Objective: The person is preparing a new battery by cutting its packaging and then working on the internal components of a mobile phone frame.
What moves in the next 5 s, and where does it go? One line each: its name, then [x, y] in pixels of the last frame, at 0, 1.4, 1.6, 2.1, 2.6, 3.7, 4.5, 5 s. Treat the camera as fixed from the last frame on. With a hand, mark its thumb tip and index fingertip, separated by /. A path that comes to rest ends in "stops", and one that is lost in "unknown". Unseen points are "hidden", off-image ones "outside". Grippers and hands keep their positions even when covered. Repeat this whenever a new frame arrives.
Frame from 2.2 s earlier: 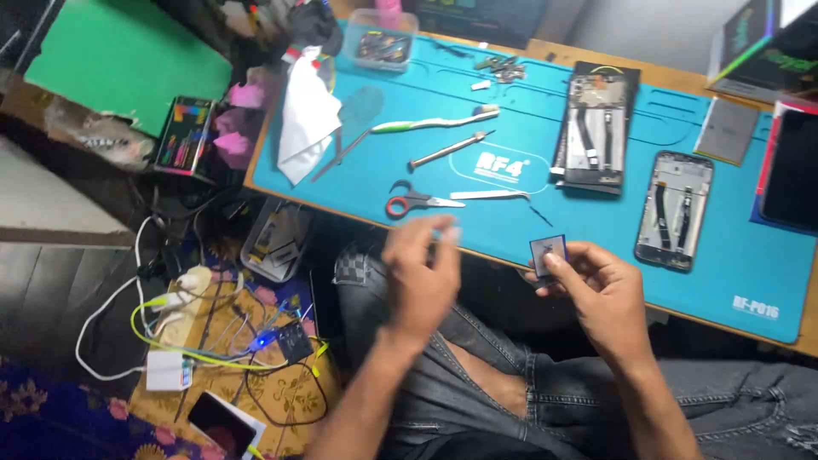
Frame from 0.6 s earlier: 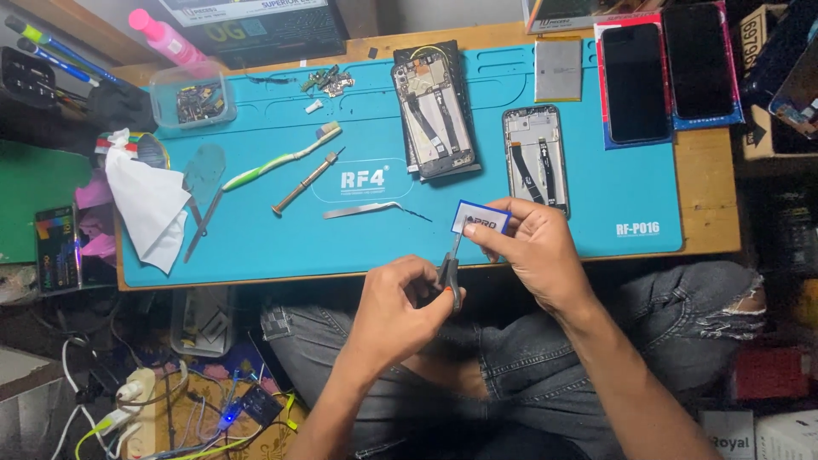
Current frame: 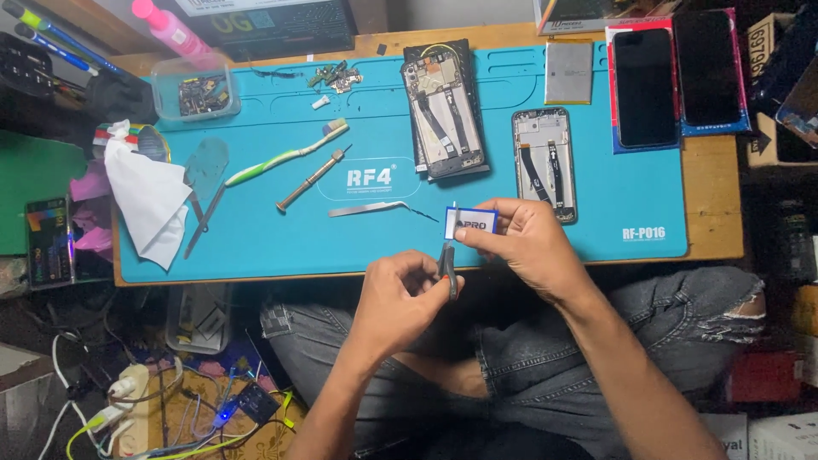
scissors with black and red handles: [450, 256] [272, 239] stops
small white card with blue border: [470, 225] [449, 221] [453, 218] [461, 245] [527, 220] [449, 211] [456, 204] [491, 324]
left hand: [443, 284]/[442, 287] [412, 234]/[414, 209] [428, 230]/[424, 208] [420, 237]/[429, 235] [464, 281]/[468, 287] [433, 211]/[437, 207] [439, 205]/[447, 200] [475, 320]/[479, 323]
right hand: [454, 235]/[460, 223] [449, 229]/[456, 212] [454, 225]/[459, 211] [448, 245]/[449, 249] [522, 227]/[517, 220] [459, 211]/[454, 200] [469, 207]/[463, 196] [524, 189]/[519, 183]

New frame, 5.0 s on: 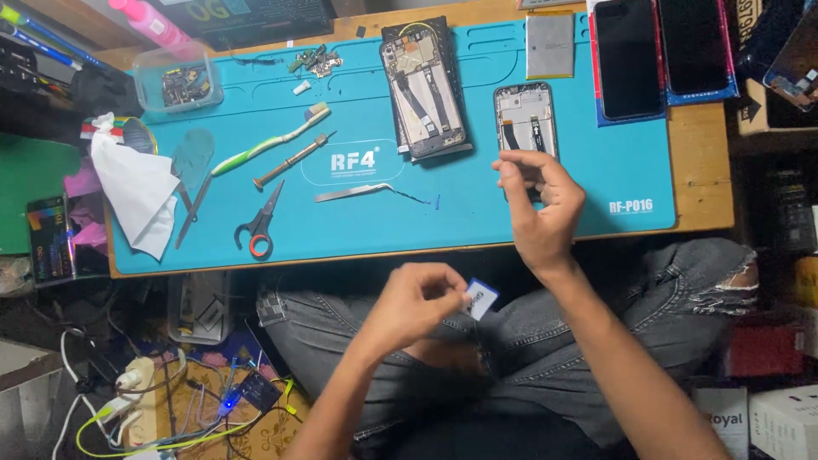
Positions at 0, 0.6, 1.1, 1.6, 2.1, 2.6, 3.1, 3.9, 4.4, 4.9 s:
opened phone frame with circuit board: [424, 95] [423, 96] [437, 89] [518, 177] [497, 205] [475, 218] [475, 220] [472, 196] stops
tiny blue strip of card: [437, 202] [437, 202] [437, 202] [439, 198] [441, 192] [421, 195] stops
left hand: [464, 296]/[467, 298] [433, 279]/[438, 273] [375, 213]/[383, 213] [429, 209]/[429, 192] [439, 194]/[435, 184] [416, 202]/[412, 186] [418, 199]/[415, 185] [415, 192]/[410, 185] [410, 196]/[410, 195] [412, 197]/[413, 193]
right hand: [504, 160]/[500, 154] [425, 128]/[448, 85] [393, 112]/[449, 64] [505, 196]/[510, 151] [469, 226]/[485, 149] [452, 241]/[443, 169] [454, 241]/[445, 169] [437, 241]/[477, 147] stops

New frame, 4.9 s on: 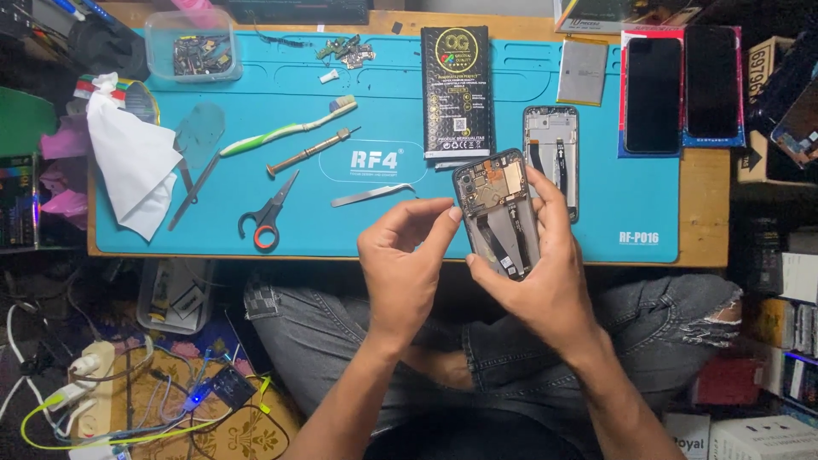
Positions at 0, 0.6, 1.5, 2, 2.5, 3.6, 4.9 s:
opened phone frame with circuit board: [498, 216] [496, 214] [490, 219] [491, 219] [498, 216] [494, 238] [498, 240]
left hand: [455, 210]/[455, 205] [453, 208]/[452, 204] [449, 211]/[447, 203] [443, 206]/[449, 216] [431, 198]/[436, 190] [450, 213]/[443, 204] [457, 218]/[450, 206]
right hand: [473, 259]/[525, 169] [472, 257]/[522, 167] [465, 263]/[515, 171] [471, 258]/[525, 171] [470, 252]/[519, 170] [480, 235]/[490, 191] [484, 238]/[509, 161]

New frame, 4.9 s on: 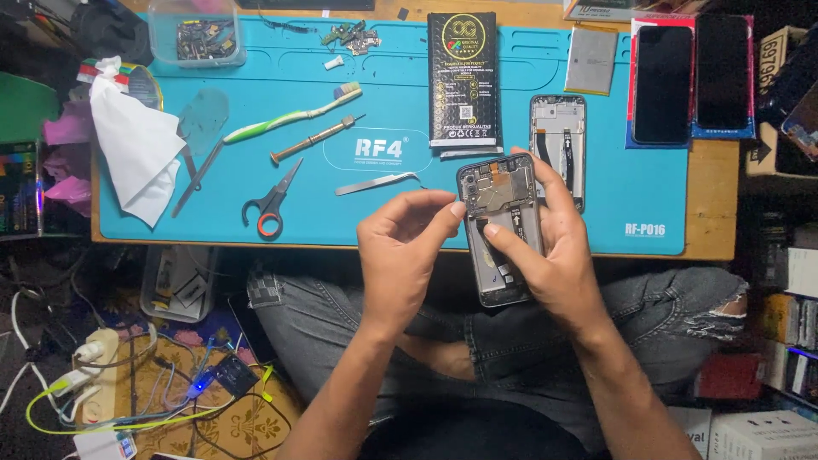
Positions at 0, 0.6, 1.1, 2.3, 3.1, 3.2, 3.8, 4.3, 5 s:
opened phone frame with circuit board: [504, 229] [504, 232] [501, 231] [553, 202] [544, 206] [540, 207] [500, 216] stops
left hand: [462, 206]/[455, 194] [460, 205]/[463, 189] [465, 208]/[465, 187] [419, 201]/[421, 192] [446, 196]/[450, 196] [444, 190]/[448, 185] [447, 208]/[441, 193] [442, 211]/[434, 199] [452, 207]/[442, 197]
right hand: [490, 226]/[515, 148] [492, 225]/[507, 155] [489, 221]/[506, 147] [548, 198]/[587, 140] [535, 207]/[576, 142] [532, 207]/[571, 144] [493, 222]/[528, 150] [490, 223]/[522, 149] [485, 223]/[522, 148]

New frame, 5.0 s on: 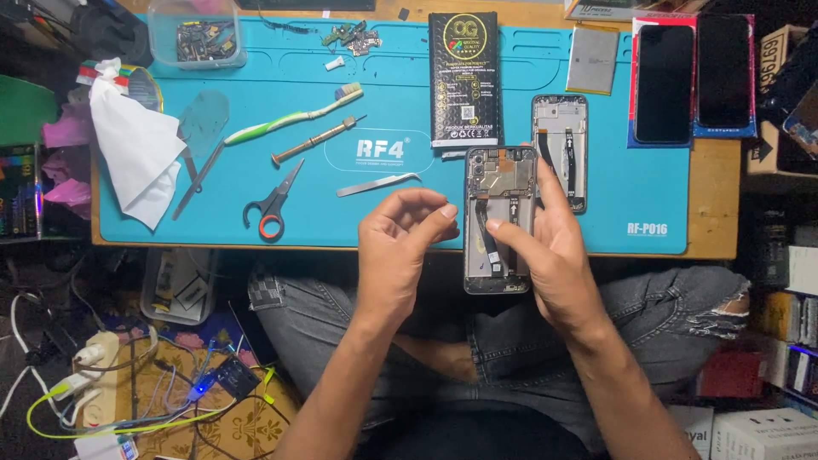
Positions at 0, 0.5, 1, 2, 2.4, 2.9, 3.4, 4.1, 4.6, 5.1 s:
left hand: [456, 207]/[444, 197] [455, 210]/[431, 204] [453, 210]/[430, 205] [464, 214]/[458, 200] [456, 216]/[458, 220] [449, 224]/[455, 234] [444, 218]/[449, 216] [451, 202]/[444, 192] [457, 209]/[451, 199] [462, 219]/[453, 203]

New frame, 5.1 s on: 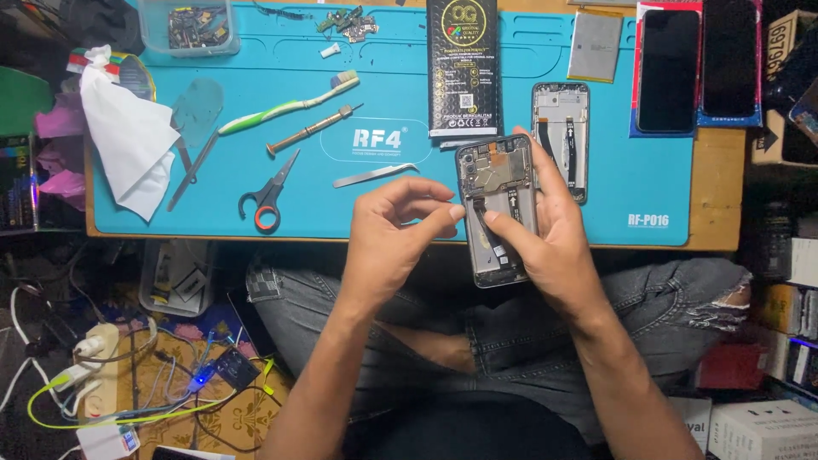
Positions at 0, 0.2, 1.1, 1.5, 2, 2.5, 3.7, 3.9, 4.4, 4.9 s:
opened phone frame with circuit board: [497, 211] [498, 211] [499, 212] [497, 213] [511, 200] [511, 192] [505, 206] stops
curved metal tweezers: [376, 175] [376, 175] [376, 175] [376, 175] [376, 175] [400, 168] [470, 197] stops
left hand: [459, 211]/[450, 194] [461, 206]/[455, 192] [463, 205]/[465, 194] [468, 205]/[466, 194] [408, 181]/[420, 180] [392, 179]/[389, 168] [471, 203]/[473, 190] [470, 207]/[470, 190] [472, 202]/[478, 195] [472, 205]/[477, 198]
right hand: [487, 215]/[519, 126] [487, 212]/[518, 125] [488, 212]/[516, 125] [486, 211]/[514, 132] [507, 199]/[538, 138] [531, 175]/[520, 136] [551, 168]/[534, 154] [547, 173]/[526, 149] [547, 169]/[533, 156] [550, 167]/[538, 161]

